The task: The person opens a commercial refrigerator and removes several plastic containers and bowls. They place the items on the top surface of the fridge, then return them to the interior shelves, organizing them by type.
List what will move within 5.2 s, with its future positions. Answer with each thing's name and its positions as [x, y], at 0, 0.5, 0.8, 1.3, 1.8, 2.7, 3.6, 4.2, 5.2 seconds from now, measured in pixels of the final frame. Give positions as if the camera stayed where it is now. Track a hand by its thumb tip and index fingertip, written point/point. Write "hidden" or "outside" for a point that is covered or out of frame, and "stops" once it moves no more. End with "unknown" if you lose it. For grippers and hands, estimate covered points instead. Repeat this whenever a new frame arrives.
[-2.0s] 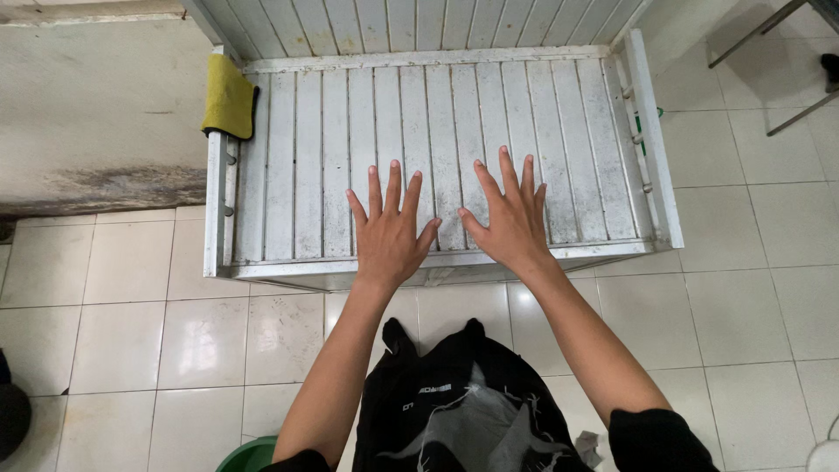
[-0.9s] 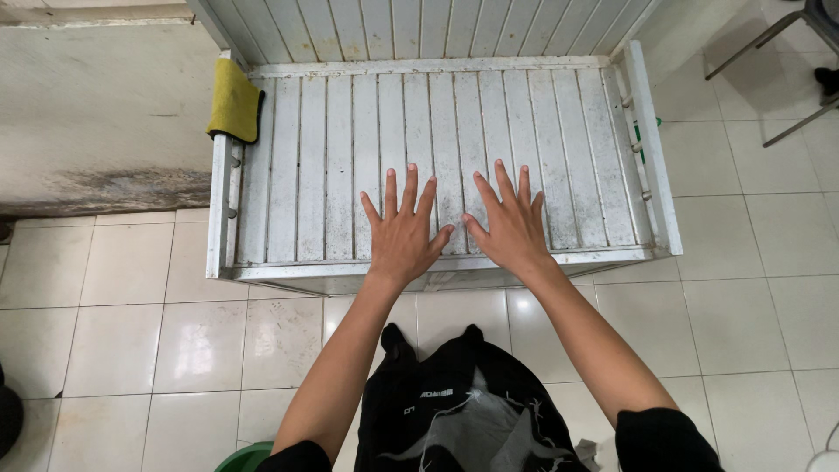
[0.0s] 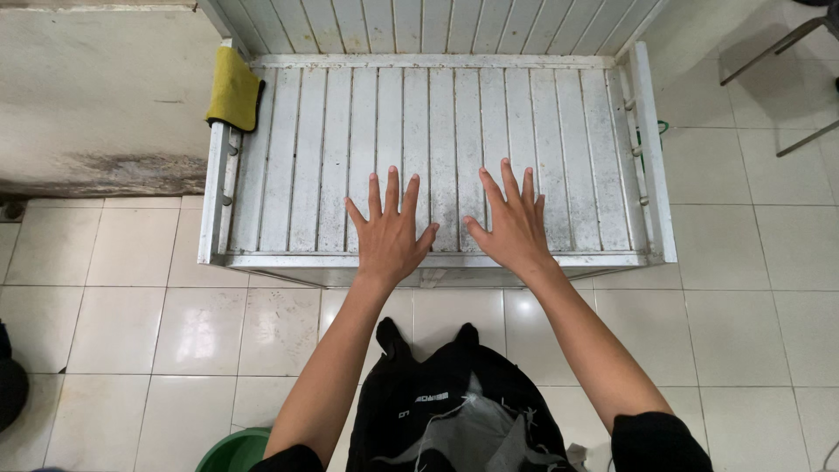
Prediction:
frosted glass cabinet door: hidden [537, 278] [537, 278] [537, 278] [532, 283] [539, 284] [534, 289] [550, 305] [598, 364]
left hand: [435, 226]/[414, 176] [430, 249]/[412, 212] [418, 271]/[405, 246] [423, 290]/[418, 270] [429, 289]/[424, 267] [430, 292]/[424, 269] [436, 301]/[427, 274] [453, 329]/[456, 328] [601, 405]/[651, 386]
right hand: [466, 222]/[483, 170] [486, 237]/[487, 197] [475, 262]/[469, 237] [459, 275]/[458, 257] [448, 269]/[457, 261] [449, 270]/[458, 262] [447, 277]/[465, 262] [495, 325]/[510, 318] [623, 448]/[637, 420]

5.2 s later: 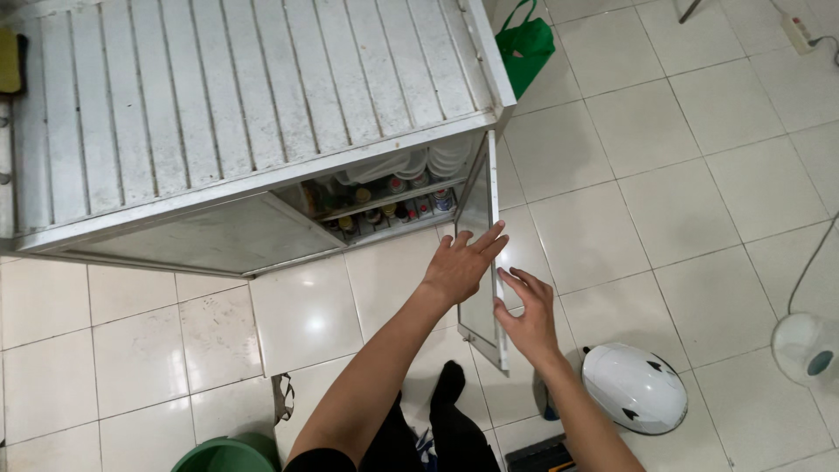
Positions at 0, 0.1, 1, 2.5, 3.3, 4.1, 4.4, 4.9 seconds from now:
frosted glass cabinet door: [480, 249] [494, 258] [525, 245] stops
frosted glass cabinet door: [216, 239] [216, 239] [216, 239] [226, 265] [180, 321] [132, 362] [138, 357] [146, 350]
left hand: [468, 272]/[503, 236] [475, 273]/[514, 237] [311, 273]/[300, 239] [221, 283]/[192, 242] [119, 399]/[103, 381] outside outside [0, 463]/outside
right hand: [497, 304]/[501, 272] [520, 299]/[519, 269] [393, 245]/[389, 234] [290, 233]/[296, 240] [167, 384]/[143, 366] [16, 434]/outside [17, 428]/outside [38, 411]/outside

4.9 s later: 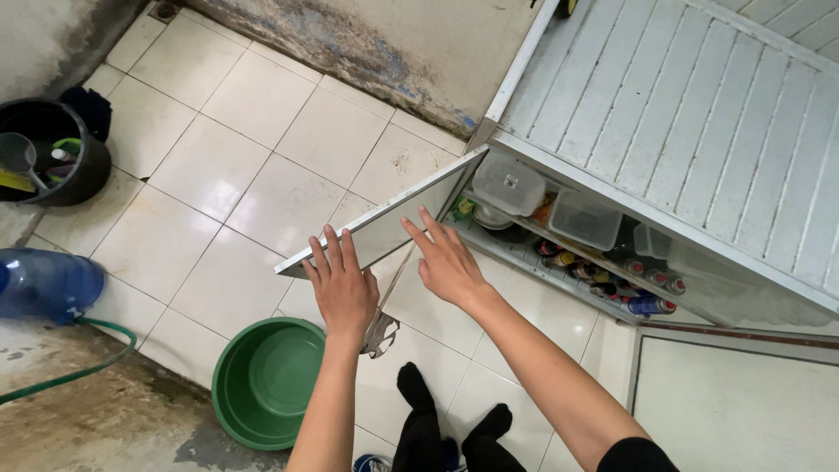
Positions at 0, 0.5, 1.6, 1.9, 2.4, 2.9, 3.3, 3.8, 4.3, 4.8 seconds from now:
frosted glass cabinet door: [391, 229] [464, 257] stops
small round clear plastic bowl: hidden hidden hidden hidden [806, 346] [806, 346] [806, 346] [806, 346] [806, 346] [788, 361]
left hand: [365, 273]/[343, 232] [399, 275]/[382, 238] [749, 402]/[751, 364] [781, 382]/[791, 355] [723, 375]/[738, 356] [694, 366]/[710, 355] [722, 373]/[742, 360] [781, 360]/[822, 348] [788, 349]/[817, 331] [785, 359]/[795, 340]
right hand: [424, 263]/[404, 219] [494, 289]/[491, 242] [775, 420]/[806, 393] [797, 413]/outside [734, 375]/[775, 369] [715, 363]/[755, 366] [752, 375]/[783, 377] [779, 367]/[810, 368] [787, 361]/[804, 356] [778, 366]/[787, 366]

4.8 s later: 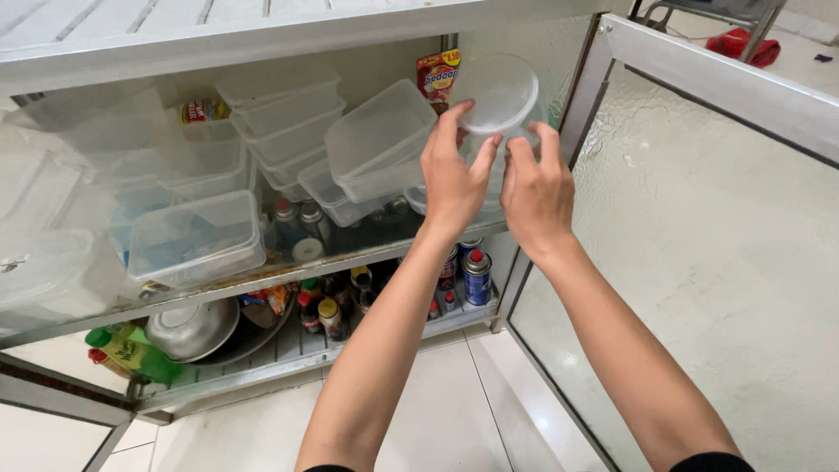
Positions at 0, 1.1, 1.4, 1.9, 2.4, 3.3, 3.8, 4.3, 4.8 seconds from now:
small round clear plastic bowl: [496, 94] [454, 1] outside outside outside outside stops
small round clear plastic bowl: [514, 147] [578, 36] outside outside outside outside stops
small round clear plastic bowl: hidden hidden hidden hidden hidden [439, 174] [439, 174] [425, 200] [458, 213]
small round clear plastic bowl: [503, 155] [503, 155] [503, 155] [503, 155] [503, 155] [503, 155] [503, 155] [491, 161] [498, 172]
left hand: [495, 139]/[469, 106] [449, 65]/[426, 35] [436, 1]/outside [446, 22]/outside [429, 16]/outside [473, 166]/[479, 145] [461, 220]/[462, 197] [466, 226]/[460, 193] [469, 239]/[456, 203]
right hand: [511, 160]/[514, 149] [589, 97]/[597, 74] [547, 23]/[555, 1] [533, 18]/outside [523, 12]/outside [496, 183]/[500, 145] [493, 206]/[495, 168] [493, 196]/[493, 188] [495, 232]/[498, 209]

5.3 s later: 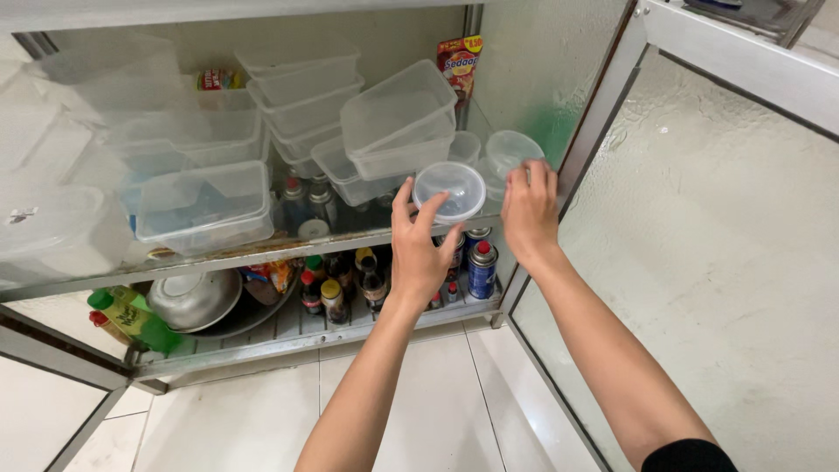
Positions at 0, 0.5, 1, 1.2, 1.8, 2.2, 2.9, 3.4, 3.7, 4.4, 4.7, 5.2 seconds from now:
small round clear plastic bowl: [448, 193] [444, 193] [442, 196] [442, 187] [519, 4] outside outside outside stops
small round clear plastic bowl: [514, 155] [503, 159] [512, 161] [506, 169] [647, 24] outside outside outside outside stops
left hand: [461, 228]/[445, 193] [459, 229]/[443, 194] [457, 232]/[440, 197] [460, 228]/[440, 191] [522, 120]/[502, 44] [507, 1]/outside outside outside outside [466, 199]/[462, 169] [460, 209]/[453, 171] [454, 185]/[448, 170]
right hand: [509, 187]/[511, 178] [502, 189]/[509, 158] [514, 197]/[525, 189] [522, 202]/[531, 193] [600, 89]/[651, 62] outside outside outside [596, 33]/outside [490, 203]/[498, 171] [485, 214]/[494, 184] [495, 202]/[504, 193]

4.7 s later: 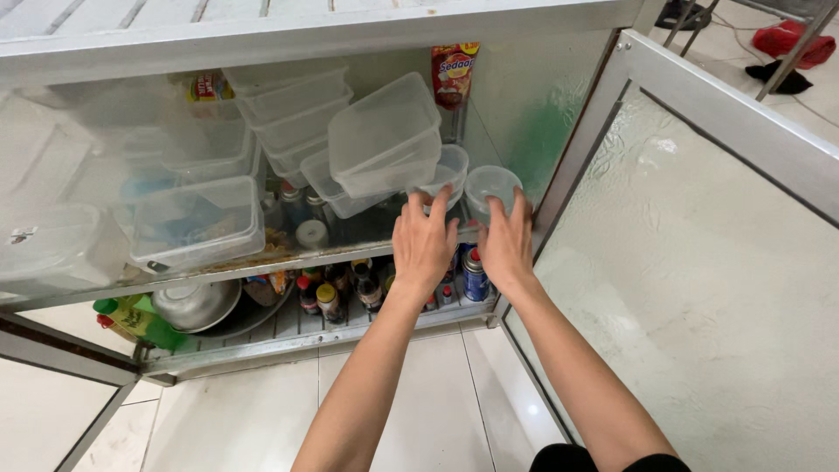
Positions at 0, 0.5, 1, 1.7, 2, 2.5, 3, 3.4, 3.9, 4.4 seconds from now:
small round clear plastic bowl: [447, 168] [453, 176] [446, 174] [445, 187] [447, 191] [457, 161] outside outside outside outside
small round clear plastic bowl: [492, 190] [498, 195] [489, 178] [494, 186] [496, 185] [550, 152] outside outside outside outside
left hand: [454, 225]/[446, 187] [448, 200]/[442, 186] [439, 190]/[429, 186] [429, 194]/[425, 190] [431, 201]/[429, 195] [468, 200]/[458, 180] [524, 42]/[511, 2] outside outside outside
right hand: [481, 227]/[491, 198] [490, 217]/[499, 208] [490, 200]/[502, 194] [497, 198]/[510, 191] [496, 202]/[499, 189] [532, 196]/[542, 183] [663, 32]/[690, 20] outside outside [574, 2]/outside

